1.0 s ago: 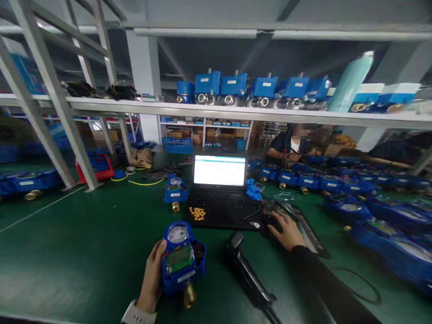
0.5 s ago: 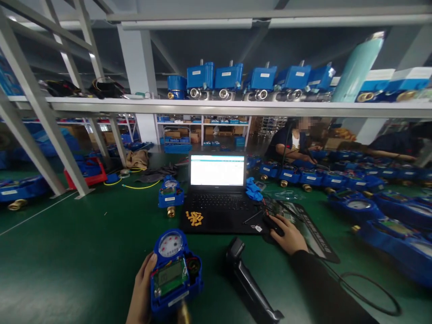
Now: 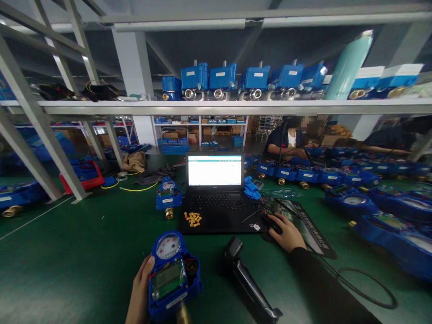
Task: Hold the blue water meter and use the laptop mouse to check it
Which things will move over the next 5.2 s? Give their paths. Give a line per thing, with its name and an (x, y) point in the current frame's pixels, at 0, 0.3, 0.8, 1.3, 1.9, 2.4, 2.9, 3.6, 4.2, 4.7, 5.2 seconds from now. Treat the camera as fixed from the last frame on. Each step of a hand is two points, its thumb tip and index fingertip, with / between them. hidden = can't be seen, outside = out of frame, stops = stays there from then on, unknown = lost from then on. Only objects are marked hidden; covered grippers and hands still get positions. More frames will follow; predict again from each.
right hand: (271, 227)/(268, 216) (271, 226)/(268, 216) (271, 227)/(267, 216) (271, 227)/(266, 216) (271, 226)/(268, 215) (271, 226)/(267, 215) (270, 226)/(266, 215) (270, 226)/(268, 215) (270, 226)/(268, 215) (270, 226)/(266, 216) (244, 274)/(244, 254)

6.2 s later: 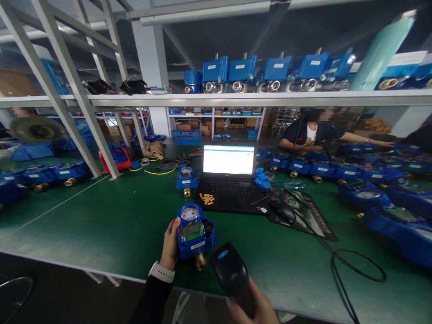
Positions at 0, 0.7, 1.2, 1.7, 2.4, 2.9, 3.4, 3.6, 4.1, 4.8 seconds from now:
black barcode scanner: (238, 283) (254, 246) stops
right hand: (234, 292)/(233, 265) (274, 210)/(276, 201) (278, 210)/(279, 201) (279, 210)/(279, 201) (279, 210)/(279, 201) (279, 210)/(278, 201) (277, 211)/(275, 202) (277, 211)/(275, 202) (277, 211)/(275, 202) (279, 209)/(279, 201)

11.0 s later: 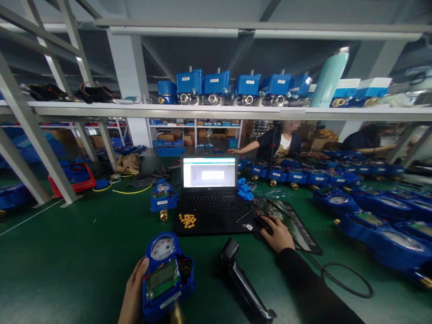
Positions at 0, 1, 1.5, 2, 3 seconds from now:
blue water meter: (165, 279) (165, 276) hidden hidden (175, 275)
right hand: (263, 227)/(261, 217) (263, 227)/(260, 216) (263, 228)/(260, 216) (263, 227)/(262, 214) (194, 232)/(194, 228)

